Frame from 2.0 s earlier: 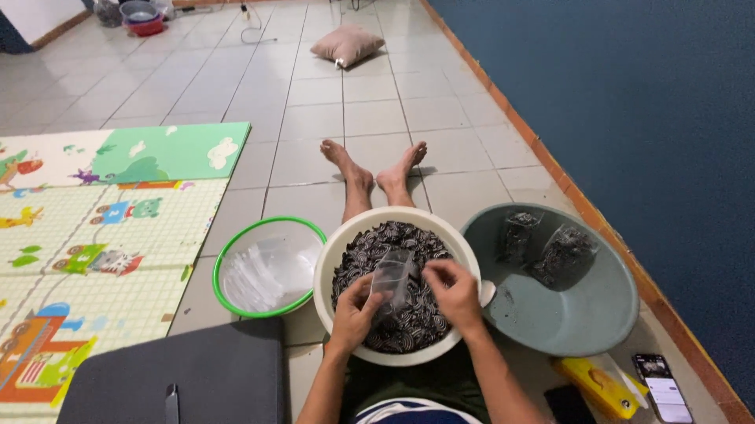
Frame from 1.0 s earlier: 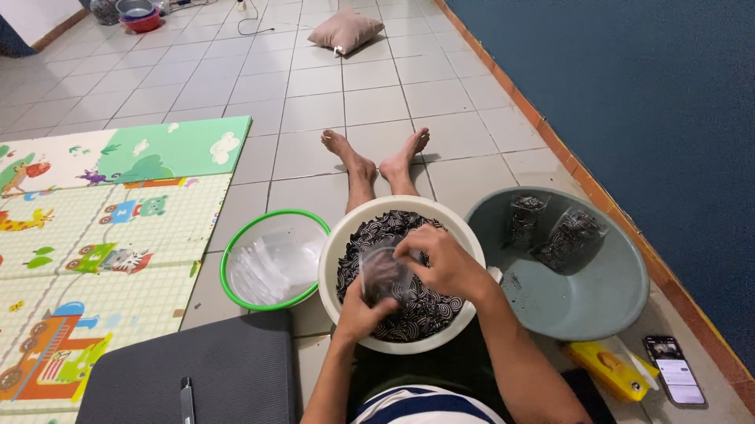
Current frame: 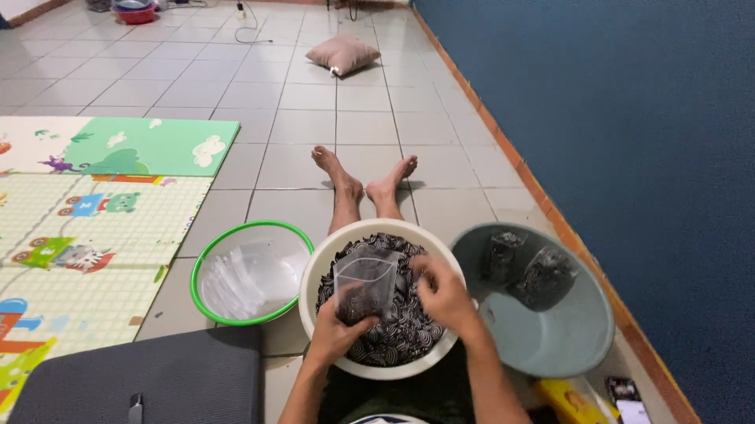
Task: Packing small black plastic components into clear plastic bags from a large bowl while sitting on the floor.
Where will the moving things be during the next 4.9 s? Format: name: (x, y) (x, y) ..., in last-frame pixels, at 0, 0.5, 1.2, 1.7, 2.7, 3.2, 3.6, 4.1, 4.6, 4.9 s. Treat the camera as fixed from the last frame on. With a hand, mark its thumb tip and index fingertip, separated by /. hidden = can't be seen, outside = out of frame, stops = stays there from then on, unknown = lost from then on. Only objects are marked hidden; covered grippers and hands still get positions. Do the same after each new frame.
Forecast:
clear plastic zip bag: (365, 286) (372, 293) (375, 295) (380, 301) (369, 290) (377, 294) stops
left hand: (375, 327)/(366, 289) (376, 331)/(373, 290) (378, 333)/(373, 292) (381, 336)/(381, 298) (374, 330)/(371, 292) (375, 330)/(374, 294) stops
right hand: (425, 283)/(412, 266) (404, 342)/(402, 338) (410, 307)/(403, 302) (397, 272)/(390, 264) (400, 343)/(398, 322) (410, 328)/(401, 324) (415, 333)/(408, 324) (417, 296)/(412, 289) (396, 261)/(396, 253) (426, 263)/(423, 253)

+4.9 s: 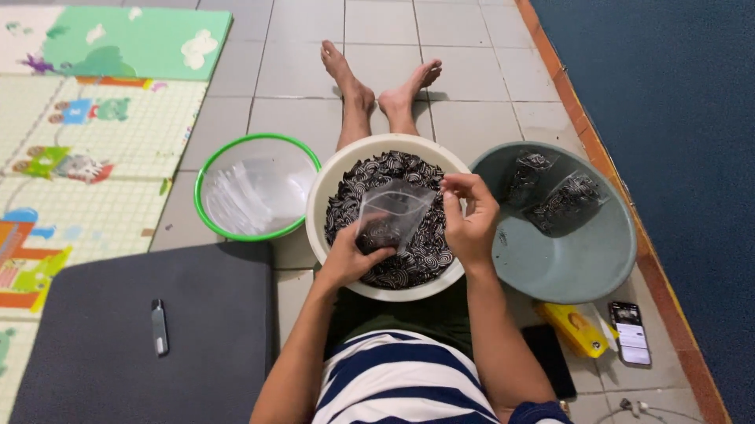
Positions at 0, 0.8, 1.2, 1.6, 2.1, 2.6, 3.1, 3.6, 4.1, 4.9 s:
left hand: (394, 259)/(389, 220) (390, 257)/(384, 219) (391, 257)/(384, 218) (383, 237)/(387, 218) (386, 243)/(386, 220) stops
right hand: (446, 191)/(443, 179) (412, 249)/(413, 245) (408, 251)/(411, 252) (414, 239)/(412, 221) (426, 238)/(429, 217) (415, 228)/(412, 226) (421, 179)/(425, 171) (430, 187)/(428, 165) (425, 216)/(428, 210) (400, 190)/(397, 181)

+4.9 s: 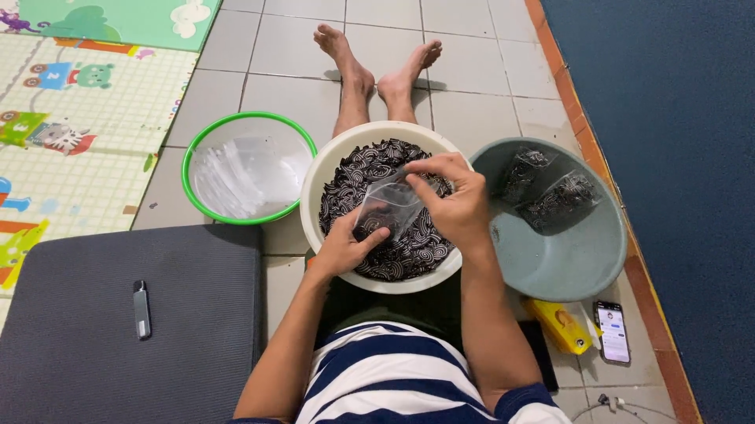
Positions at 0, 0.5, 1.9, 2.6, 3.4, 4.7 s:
left hand: (388, 234)/(388, 212) (377, 223)/(384, 210) (390, 234)/(388, 220) (376, 222)/(383, 208) (391, 243)/(385, 214) (391, 243)/(386, 215)
right hand: (409, 180)/(408, 171) (423, 210)/(426, 188) (427, 176)/(414, 166) (424, 229)/(421, 222) (410, 182)/(403, 168) (431, 173)/(439, 158)

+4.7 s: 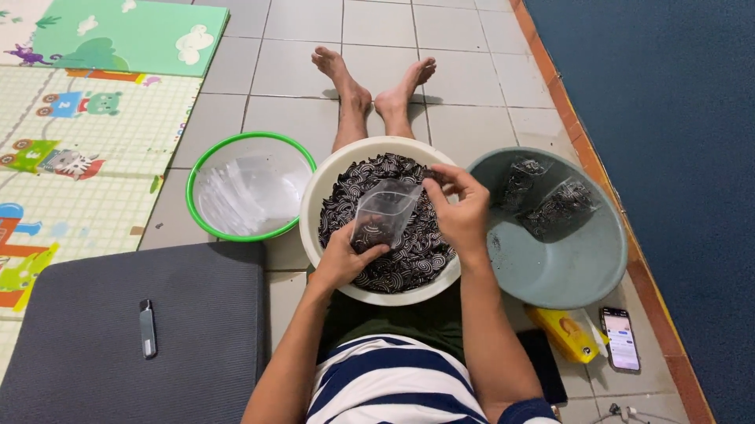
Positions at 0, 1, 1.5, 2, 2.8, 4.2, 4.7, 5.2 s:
clear plastic zip bag: (385, 216) (370, 205) (366, 205) (378, 212) (381, 220) stops
left hand: (388, 253)/(382, 225) (382, 242)/(376, 213) (379, 242)/(374, 217) (389, 253)/(379, 222) (390, 258)/(383, 223) (406, 257)/(395, 222) stops
right hand: (423, 182)/(430, 168) (402, 221)/(411, 187) (387, 228)/(386, 220) (419, 240)/(417, 218) (402, 187)/(396, 179) (622, 335)/(642, 327) stops

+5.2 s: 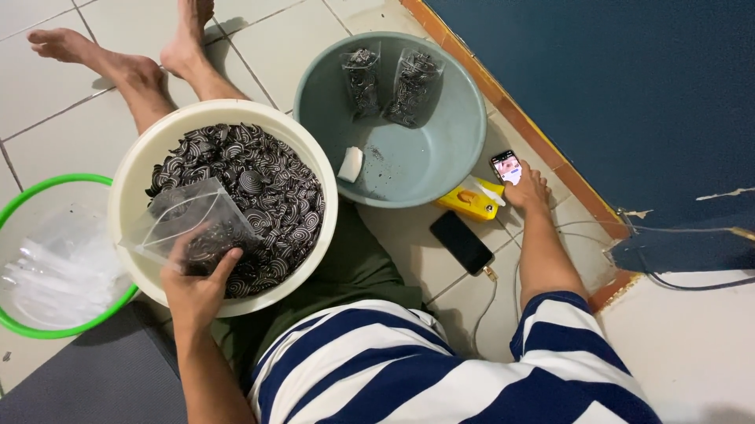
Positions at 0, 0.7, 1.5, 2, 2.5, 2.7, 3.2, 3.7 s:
left hand: (249, 252)/(215, 224) (248, 253)/(215, 226) (239, 256)/(208, 230) stops
right hand: (509, 180)/(523, 162) (532, 165)/(552, 143) (254, 221)/(243, 203) (245, 216)/(250, 218) (172, 199)/(145, 194) (201, 166)/(176, 154) (269, 217)/(270, 216) (267, 228)/(269, 222)

